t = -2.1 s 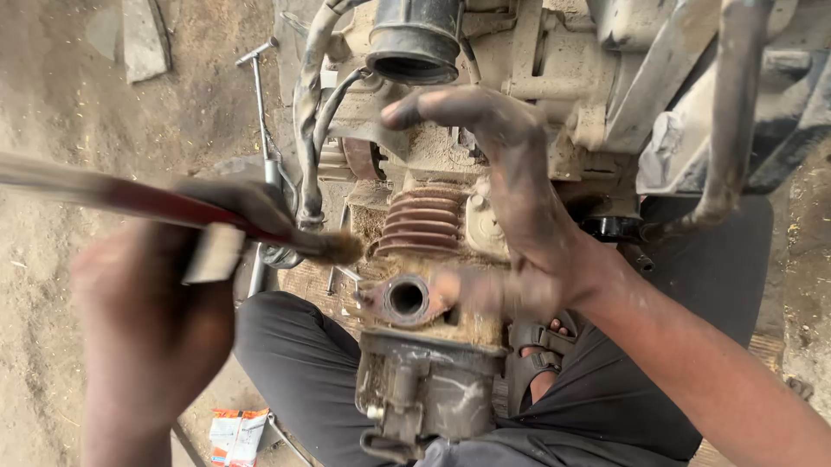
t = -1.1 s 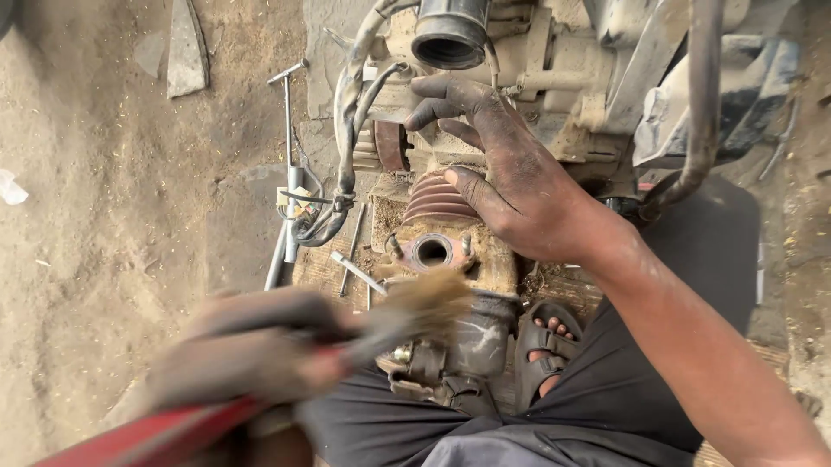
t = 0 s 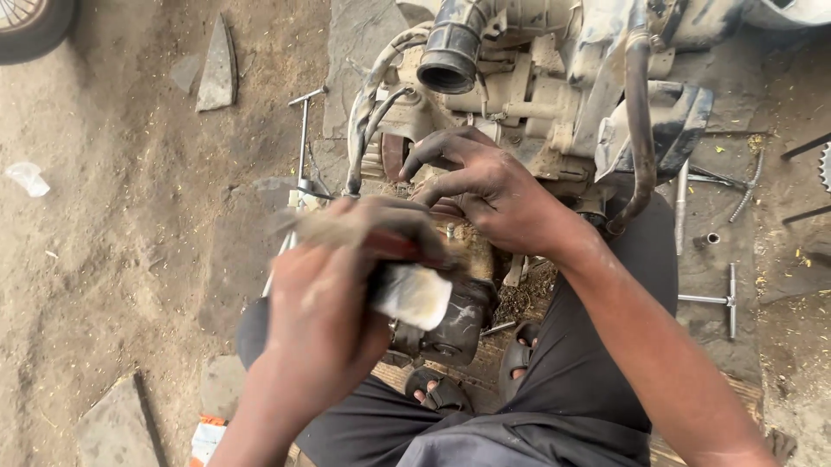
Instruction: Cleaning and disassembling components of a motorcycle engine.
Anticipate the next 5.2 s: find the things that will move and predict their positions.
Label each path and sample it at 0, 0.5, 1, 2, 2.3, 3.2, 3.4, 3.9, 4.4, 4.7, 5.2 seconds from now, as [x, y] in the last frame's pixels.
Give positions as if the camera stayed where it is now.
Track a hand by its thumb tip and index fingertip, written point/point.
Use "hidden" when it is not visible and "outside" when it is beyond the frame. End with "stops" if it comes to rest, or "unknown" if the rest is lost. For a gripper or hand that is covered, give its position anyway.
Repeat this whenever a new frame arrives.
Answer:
red-handled paintbrush: [383, 240] [254, 228] [254, 231] [523, 329] [491, 337] [610, 202] [618, 218] [644, 231] [674, 287] [637, 320] [665, 326]
flat metal scraper blade: [410, 296] [257, 246] [257, 257] [572, 376] [534, 379] [214, 325] [174, 341] [190, 357] [224, 353] [234, 341] [240, 327]
left hand: [368, 285]/[400, 240] [270, 246]/[280, 227] [283, 244]/[288, 227] [553, 299]/[536, 274] [538, 307]/[535, 278] [290, 258]/[259, 260] [240, 270]/[223, 282] [239, 305]/[222, 307] [249, 307]/[236, 317] [268, 297]/[253, 308] [259, 289]/[259, 287]
right hand: [441, 196]/[418, 211] [448, 196]/[412, 219] [441, 197]/[412, 223] [555, 190]/[521, 155] [546, 199]/[506, 173] [538, 237]/[545, 222] [566, 245]/[574, 238] [580, 236]/[588, 217] [602, 280]/[617, 263] [574, 321]/[570, 309] [597, 318]/[592, 308]

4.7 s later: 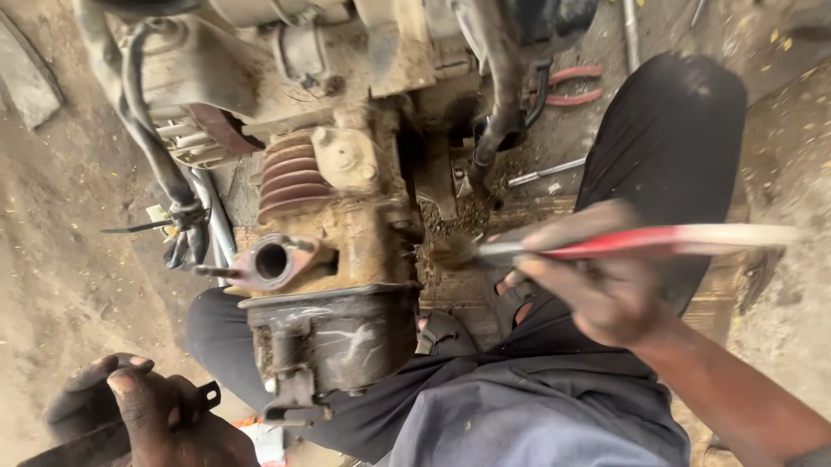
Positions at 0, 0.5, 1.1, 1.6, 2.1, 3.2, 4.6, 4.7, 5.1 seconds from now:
red-handled paintbrush: [610, 244] [646, 247] [609, 257] [587, 172] [476, 142] [470, 113] [304, 133] [351, 42] outside
flat metal scraper blade: [104, 441] [88, 435] [79, 457] [120, 428] [146, 416] [160, 402] [242, 324] [238, 329] [237, 321]
left hand: [127, 370]/[127, 380] [94, 377]/[106, 364] [83, 395]/[91, 384] [132, 373]/[133, 363] [147, 368]/[164, 357] [167, 356]/[163, 347] [262, 298]/[260, 287] [256, 299]/[254, 286] [255, 297]/[254, 285]
right hand: [531, 263]/[522, 252] [558, 258]/[547, 247] [541, 254]/[514, 233] [496, 164]/[498, 148] [409, 133]/[426, 92] [433, 139]/[430, 111] [280, 140]/[271, 118] [328, 81]/[318, 61] [418, 54]/[388, 24]

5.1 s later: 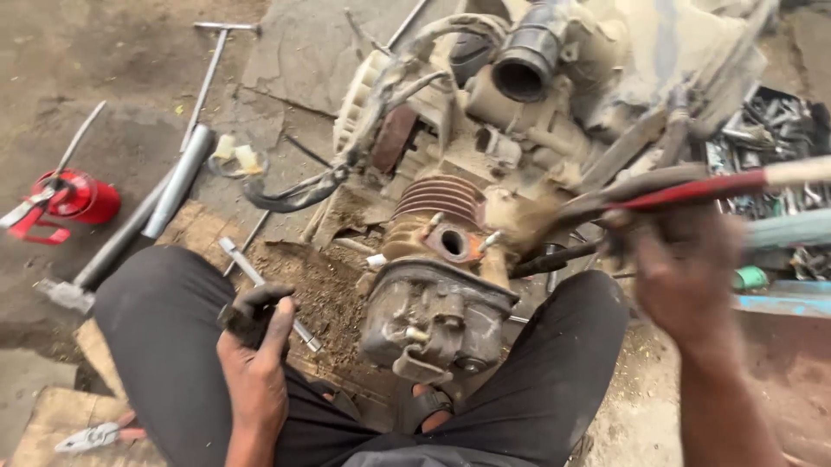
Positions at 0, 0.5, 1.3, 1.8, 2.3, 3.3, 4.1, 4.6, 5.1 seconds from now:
red-handled paintbrush: [669, 195] [640, 173] [645, 169] [620, 180] [659, 260] [616, 308] [699, 325] [713, 277] [735, 281]
right hand: [620, 213]/[620, 197] [601, 194]/[614, 176] [602, 175]/[617, 159] [548, 179]/[565, 178] [591, 227]/[626, 215] [559, 292]/[579, 276] [617, 282]/[639, 280] [636, 247]/[637, 248] [655, 256]/[679, 257]

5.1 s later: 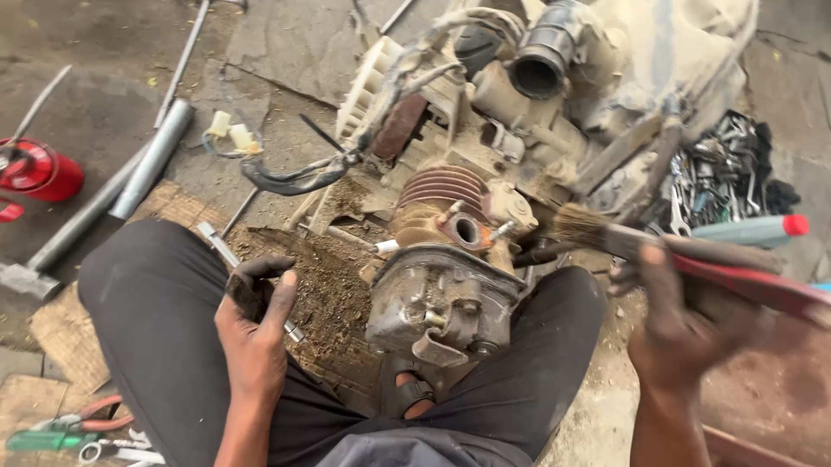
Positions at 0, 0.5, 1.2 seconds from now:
red-handled paintbrush: [708, 270] [553, 326] [291, 226]
flat metal scraper blade: [245, 296] [293, 463] [302, 254]
left hand: [288, 275]/[284, 266] [376, 375]/[322, 277] [318, 244]/[329, 229]
right hand: [641, 247]/[660, 250] [537, 311]/[557, 270] [457, 290]/[490, 248]

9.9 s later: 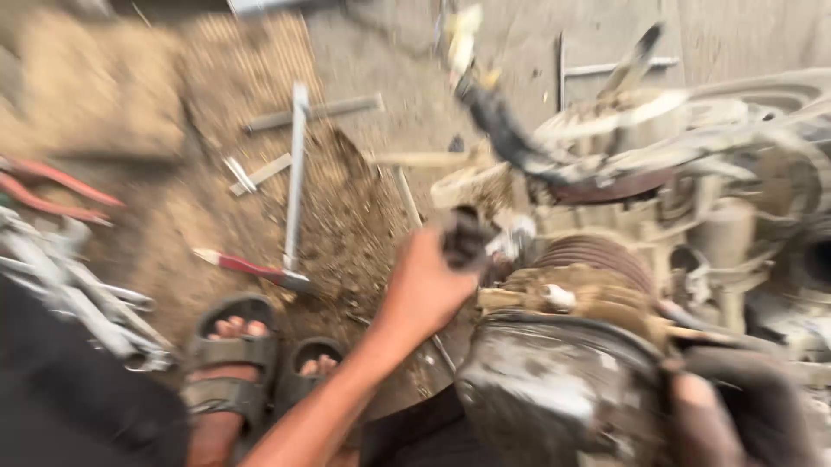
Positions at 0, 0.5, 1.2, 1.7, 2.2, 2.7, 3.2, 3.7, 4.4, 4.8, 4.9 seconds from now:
red-handled paintbrush: [260, 271] [260, 271] [260, 271] [260, 271] [260, 271] [60, 31] [407, 239] [395, 242] [410, 247] [478, 243] [499, 235]
flat metal scraper blade: [491, 252] [405, 175] [407, 213] hidden hidden hidden hidden hidden hidden hidden hidden
left hand: [497, 262]/[492, 244] [405, 186]/[400, 172] [380, 225]/[391, 201] [134, 188]/[130, 156] [163, 210]/[157, 183] [60, 92]/[56, 77] [402, 249]/[398, 225] [390, 253]/[383, 227] [419, 238]/[417, 217] [472, 245]/[486, 221] [491, 233]/[508, 213]
right hand: [710, 379]/[705, 377] [652, 365]/[638, 359] [639, 405]/[631, 407] [626, 378]/[609, 349] [626, 359]/[617, 372] [628, 331]/[613, 342] [614, 327]/[612, 315] [620, 325]/[617, 315] [624, 321]/[614, 309] [628, 325]/[617, 315] [645, 333]/[634, 319]

